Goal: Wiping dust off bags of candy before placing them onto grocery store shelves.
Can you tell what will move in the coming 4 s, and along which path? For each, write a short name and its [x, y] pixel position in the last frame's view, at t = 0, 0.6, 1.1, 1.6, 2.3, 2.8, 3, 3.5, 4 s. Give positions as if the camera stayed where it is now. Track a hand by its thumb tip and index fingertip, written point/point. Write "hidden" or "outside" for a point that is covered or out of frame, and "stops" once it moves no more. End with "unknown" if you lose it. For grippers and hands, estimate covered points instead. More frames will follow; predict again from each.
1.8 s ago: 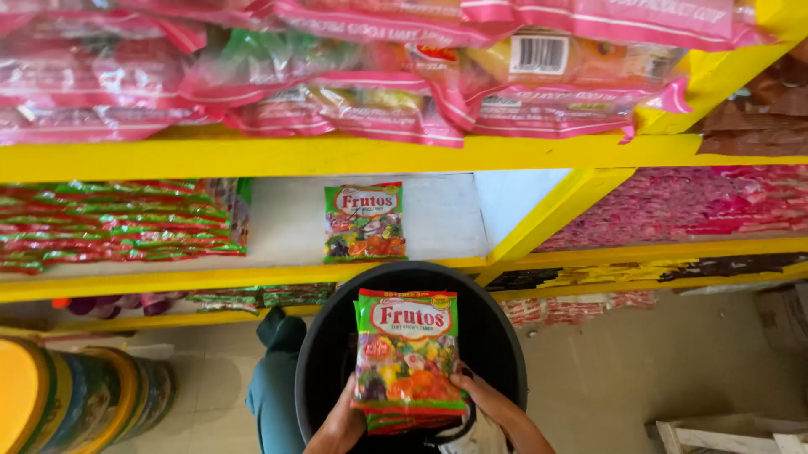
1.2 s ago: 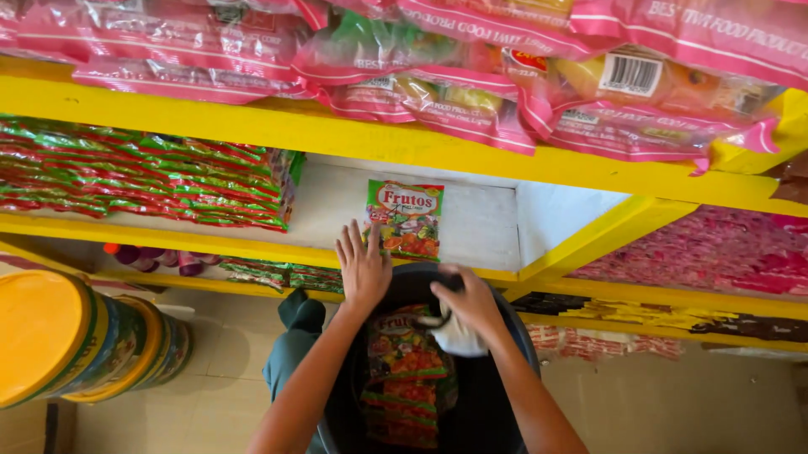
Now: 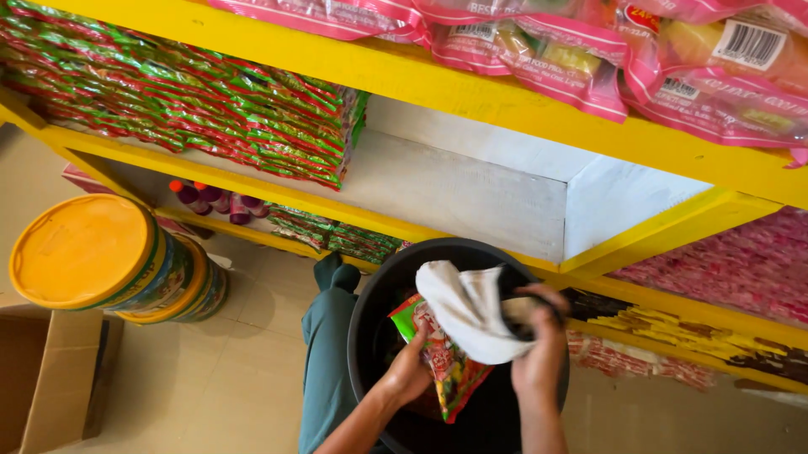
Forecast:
green and red Frutos candy bag: [442, 357] [425, 331] [429, 334] [430, 372] [417, 380] [418, 381] [433, 387] [429, 383] [441, 384]
white wiping cloth: [470, 310] [417, 327] [414, 336] [453, 330] [429, 321] [435, 327] [443, 310] [441, 313] [458, 323]
left hand: [424, 325]/[448, 320] [411, 334]/[437, 329] [407, 343]/[426, 344] [421, 341]/[443, 333] [418, 342]/[438, 337] [413, 341]/[429, 333] [419, 346]/[448, 339] [413, 344]/[448, 347] [423, 351]/[458, 357]
right hand: [533, 316]/[530, 291] [420, 370]/[430, 343] [422, 383]/[431, 358] [462, 342]/[468, 330] [427, 339]/[433, 325] [420, 349]/[426, 344] [452, 322]/[457, 325] [449, 323]/[456, 325] [473, 326]/[476, 330]

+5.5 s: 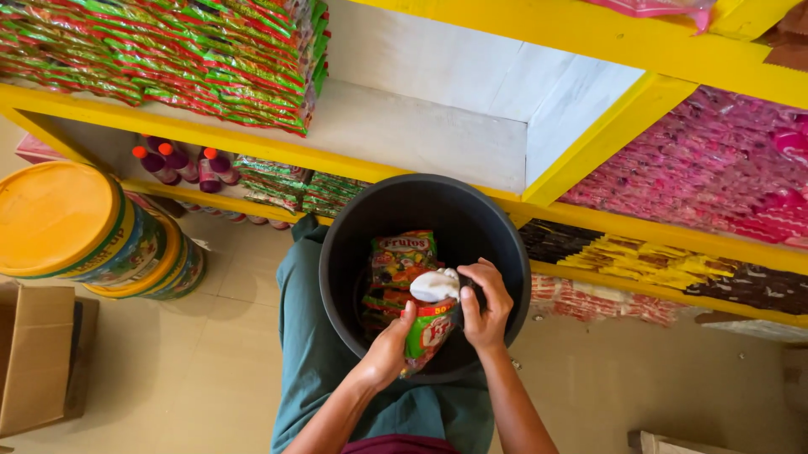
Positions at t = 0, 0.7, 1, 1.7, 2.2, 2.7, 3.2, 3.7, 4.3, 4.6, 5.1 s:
green and red Frutos candy bag: [428, 333] [434, 336] [430, 335] [394, 322] [393, 315] [397, 316] [402, 320] [404, 320] [398, 316] [404, 299] [391, 285]
white wiping cloth: [437, 286] [442, 300] [435, 301] [396, 256] [404, 256] [405, 263] [413, 259] [426, 251] [430, 265] [442, 245] [376, 303]
left hand: [408, 302]/[438, 332] [437, 307]/[458, 320] [451, 293]/[445, 318] [373, 285]/[398, 284] [369, 282]/[403, 281] [374, 287]/[410, 285] [380, 287]/[417, 285] [379, 287]/[413, 287] [350, 276]/[393, 281] [391, 306]/[415, 307] [360, 288]/[392, 299]
right hand: [462, 288]/[460, 271] [463, 294]/[460, 284] [453, 291]/[448, 286] [394, 286]/[400, 269] [395, 284]/[397, 271] [400, 281]/[403, 275] [414, 270]/[416, 261] [421, 260]/[426, 254] [425, 259]/[425, 244] [445, 227]/[441, 231] [372, 317]/[378, 316]

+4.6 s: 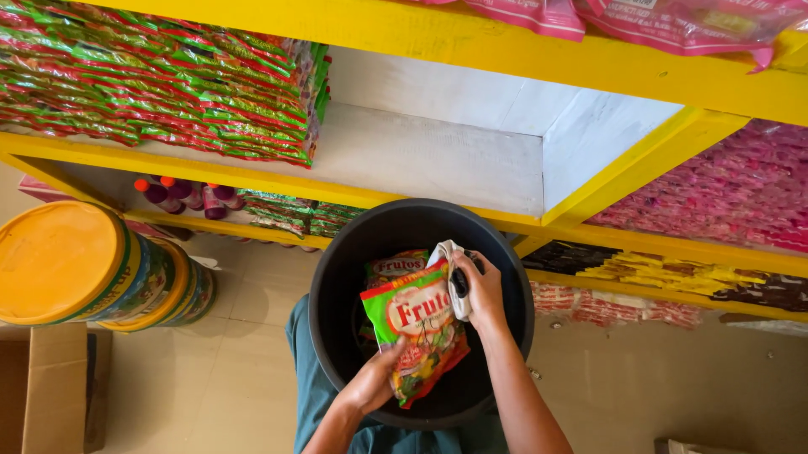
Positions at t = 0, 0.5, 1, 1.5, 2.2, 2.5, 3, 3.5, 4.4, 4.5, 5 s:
green and red Frutos candy bag: [417, 330] [402, 314] [404, 318] [402, 319] [401, 318] [398, 316] [398, 314] [396, 316] [396, 325] [397, 319] [397, 329]
white wiping cloth: [453, 274] [389, 339] [456, 277] [426, 307] [447, 291] [417, 316] [388, 347] [429, 276] [419, 316] [402, 342] [431, 290]
left hand: [403, 339]/[427, 337] [370, 319]/[404, 329] [369, 322]/[409, 315] [379, 318]/[418, 312] [375, 319]/[416, 311] [371, 323]/[408, 317] [372, 325]/[404, 320] [369, 322]/[411, 311] [374, 328]/[413, 322] [370, 326]/[406, 322] [369, 333]/[409, 323]
right hand: [457, 256]/[452, 258] [385, 354]/[391, 353] [477, 261]/[472, 264] [460, 289]/[457, 269] [448, 308]/[464, 281] [413, 333]/[411, 319] [386, 362]/[385, 337] [427, 280]/[428, 264] [421, 328]/[426, 305] [411, 350]/[405, 317] [435, 278]/[437, 278]

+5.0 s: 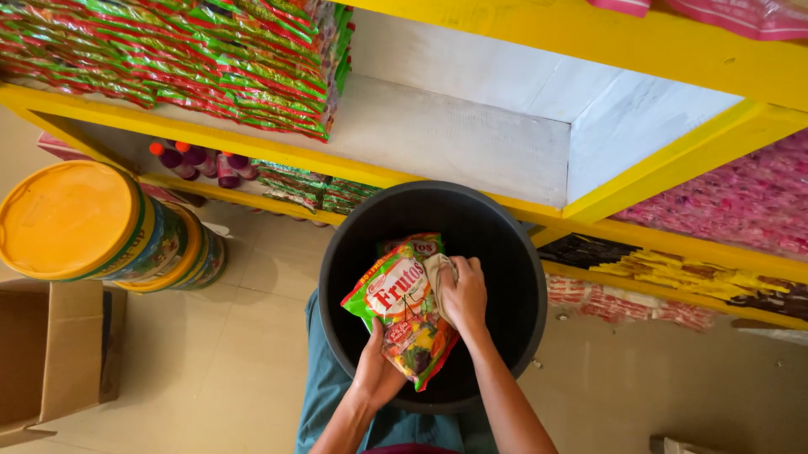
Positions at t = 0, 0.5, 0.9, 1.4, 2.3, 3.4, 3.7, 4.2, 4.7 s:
green and red Frutos candy bag: [404, 315] [402, 316] [405, 311] [402, 319] [416, 308] [407, 313] [407, 313] [414, 319] [424, 327]
white wiping cloth: [441, 277] [439, 305] [403, 322] [434, 290] [395, 328] [457, 296] [458, 296] [458, 308] [423, 298]
left hand: [376, 317]/[417, 310] [371, 315]/[411, 307] [376, 316]/[412, 307] [377, 317]/[418, 311] [382, 315]/[417, 313] [377, 315]/[414, 307] [378, 314]/[417, 309] [386, 319]/[427, 313] [399, 324]/[436, 319]
right hand: [446, 266]/[448, 266] [443, 300]/[442, 285] [403, 323]/[404, 304] [435, 290]/[436, 282] [388, 340]/[391, 319] [460, 289]/[466, 280] [461, 290]/[465, 284] [464, 289]/[463, 282] [416, 298]/[418, 286]

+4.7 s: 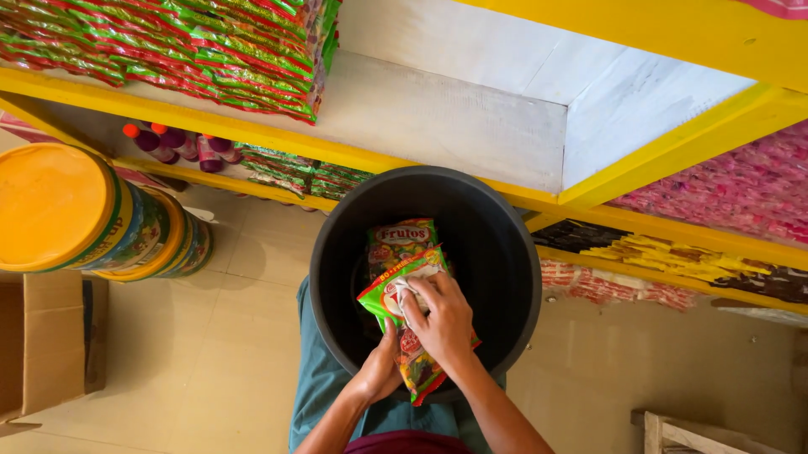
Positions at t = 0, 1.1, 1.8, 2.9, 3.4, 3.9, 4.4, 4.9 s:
green and red Frutos candy bag: [414, 322] [405, 321] [416, 326] [388, 319] [393, 319] [415, 334] [419, 347] [420, 339]
white wiping cloth: [413, 294] [415, 299] [441, 269] [412, 320] [433, 301] [447, 283] [461, 300] [435, 276]
left hand: [389, 320]/[426, 312] [383, 319]/[420, 315] [379, 317]/[423, 311] [355, 312]/[396, 304] [357, 312]/[397, 302] [375, 323]/[421, 323] [392, 323]/[413, 320] [383, 309]/[419, 301]
right hand: [406, 293]/[408, 281] [414, 296]/[417, 285] [445, 256]/[449, 255] [414, 323]/[413, 308] [436, 298]/[442, 288] [448, 265]/[448, 260] [453, 280]/[453, 269] [432, 283]/[437, 280]

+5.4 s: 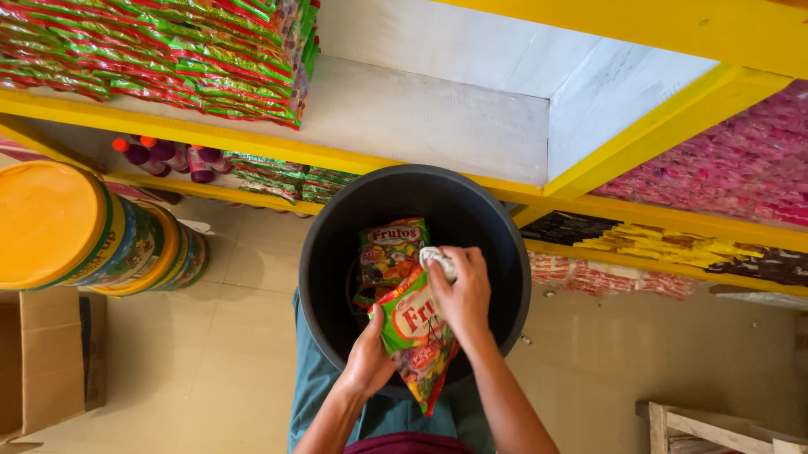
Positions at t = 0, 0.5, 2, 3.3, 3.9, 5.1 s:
green and red Frutos candy bag: [418, 335] [419, 332] [398, 307] [382, 283] [382, 290] [391, 293]
white wiping cloth: [437, 262] [480, 278] [437, 279] [462, 293] [457, 297] [437, 317]
left hand: [377, 305]/[419, 299] [353, 303]/[397, 301] [382, 311]/[421, 303] [349, 303]/[389, 284] [359, 320]/[391, 302] [417, 299]/[416, 291]
right hand: [434, 259]/[441, 251] [488, 251]/[477, 251] [437, 278]/[440, 259] [478, 282]/[465, 277] [456, 275]/[449, 270] [417, 331]/[426, 283]

